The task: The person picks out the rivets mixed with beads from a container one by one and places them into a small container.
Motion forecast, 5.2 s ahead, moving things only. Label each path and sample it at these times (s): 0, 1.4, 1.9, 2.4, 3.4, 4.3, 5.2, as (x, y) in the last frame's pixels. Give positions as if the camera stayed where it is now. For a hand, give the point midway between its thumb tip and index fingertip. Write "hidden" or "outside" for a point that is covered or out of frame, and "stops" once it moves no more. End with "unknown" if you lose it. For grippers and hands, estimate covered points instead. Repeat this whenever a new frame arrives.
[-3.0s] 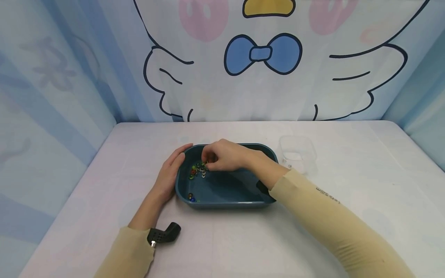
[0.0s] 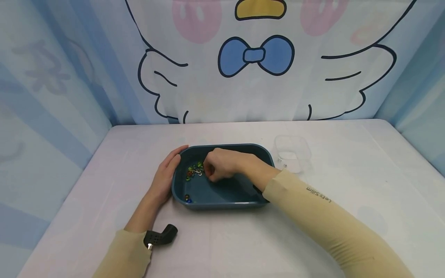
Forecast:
small silver rivet: hidden (205, 157) (209, 144) (224, 139) (267, 134) (284, 134) (287, 136)
right hand: (211, 178) (207, 157) (212, 145) (228, 141) (270, 136) (287, 136) (290, 137)

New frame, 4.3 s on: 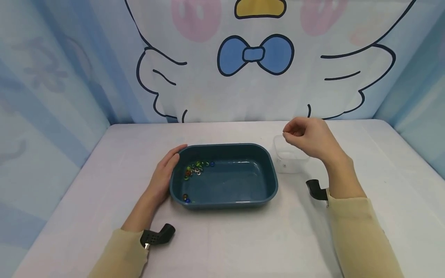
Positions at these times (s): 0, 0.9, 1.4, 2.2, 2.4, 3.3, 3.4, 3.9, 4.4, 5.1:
right hand: (286, 135) (289, 137) (288, 135) (275, 128) (272, 124) (240, 125) (237, 126) (219, 134) (206, 146) (201, 155)

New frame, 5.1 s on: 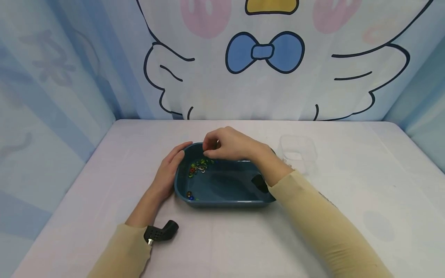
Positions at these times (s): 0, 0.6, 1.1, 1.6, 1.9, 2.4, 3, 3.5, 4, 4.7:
right hand: (207, 153) (206, 162) (209, 163) (208, 166) (208, 167) (210, 167) (211, 167) (208, 169) (210, 172) (216, 175)

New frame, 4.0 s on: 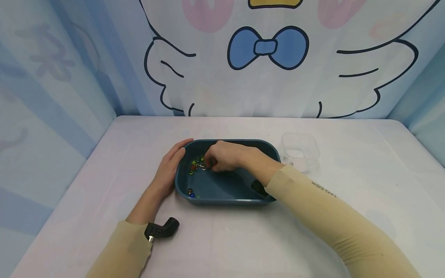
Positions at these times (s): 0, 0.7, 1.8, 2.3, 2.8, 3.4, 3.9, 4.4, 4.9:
small silver rivet: hidden hidden hidden hidden hidden (231, 148) (244, 137) (265, 130) (284, 129)
right hand: (211, 170) (217, 173) (224, 173) (224, 170) (221, 163) (231, 150) (247, 138) (268, 132) (285, 132)

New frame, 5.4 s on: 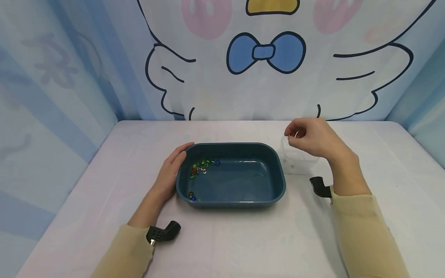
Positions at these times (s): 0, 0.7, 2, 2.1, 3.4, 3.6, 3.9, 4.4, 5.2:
small silver rivet: (288, 137) (289, 139) (287, 171) (287, 171) hidden hidden hidden hidden hidden
right hand: (290, 138) (292, 140) (279, 131) (276, 130) (247, 131) (240, 134) (231, 140) (219, 149) (212, 159)

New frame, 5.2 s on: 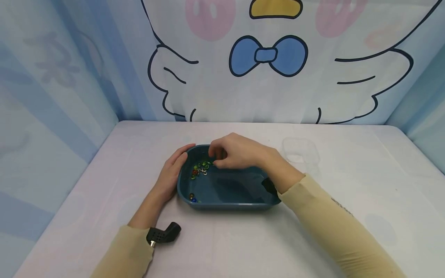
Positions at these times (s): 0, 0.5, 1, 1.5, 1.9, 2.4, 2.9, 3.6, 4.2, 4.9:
right hand: (214, 161) (209, 168) (207, 171) (209, 173) (206, 174) (209, 176) (213, 176) (216, 177) (215, 171) (221, 154)

